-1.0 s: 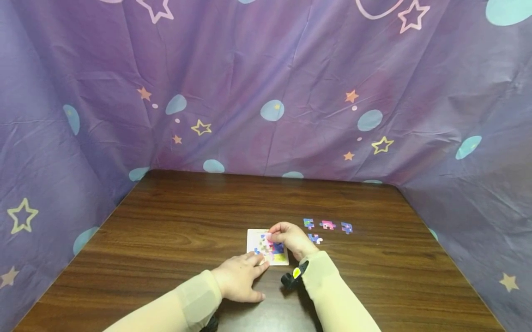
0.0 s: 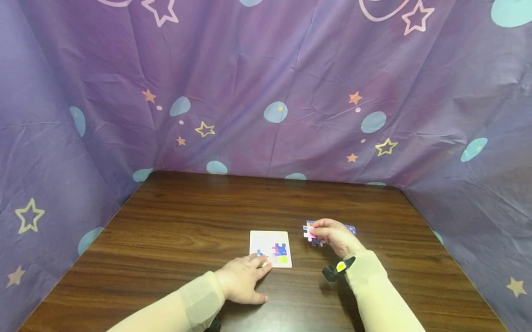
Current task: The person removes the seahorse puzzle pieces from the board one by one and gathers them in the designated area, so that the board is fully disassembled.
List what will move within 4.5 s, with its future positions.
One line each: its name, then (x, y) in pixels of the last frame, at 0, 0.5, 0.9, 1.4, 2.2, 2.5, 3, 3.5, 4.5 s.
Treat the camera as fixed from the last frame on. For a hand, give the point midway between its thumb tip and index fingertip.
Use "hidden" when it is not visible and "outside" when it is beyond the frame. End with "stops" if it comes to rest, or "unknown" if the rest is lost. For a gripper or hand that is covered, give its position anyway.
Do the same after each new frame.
pink and white puzzle piece: (310, 231) (338, 239) stops
right hand: (316, 228) (343, 235) (343, 239) (341, 235) (291, 234) (286, 241) stops

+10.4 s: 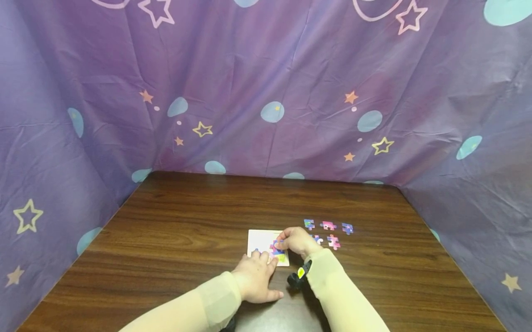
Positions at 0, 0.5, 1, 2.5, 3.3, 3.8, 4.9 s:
blue puzzle piece with pink tab: (278, 246) (277, 246) (278, 246) (280, 241) (337, 237) (352, 246) (352, 246)
right hand: (284, 243) (284, 243) (283, 243) (289, 234) (345, 232) (359, 242) (346, 235)

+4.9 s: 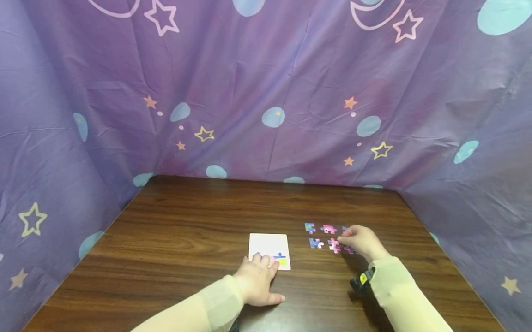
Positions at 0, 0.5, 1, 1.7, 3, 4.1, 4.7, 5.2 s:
left hand: (290, 277) (289, 277) (288, 277) (279, 281) (283, 288) (282, 288) unknown
right hand: (346, 238) (296, 246) (288, 251) (289, 251) (268, 252) stops

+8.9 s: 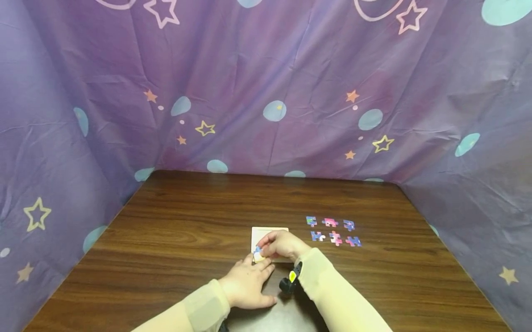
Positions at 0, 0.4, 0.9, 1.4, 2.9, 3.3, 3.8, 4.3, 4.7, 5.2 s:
yellow and blue corner puzzle piece: (258, 255) (258, 255) (259, 253) (266, 242) (321, 253) stops
right hand: (267, 249) (269, 251) (270, 249) (275, 237) (329, 247) (329, 248) (331, 248) (310, 242) (285, 242) (281, 247)

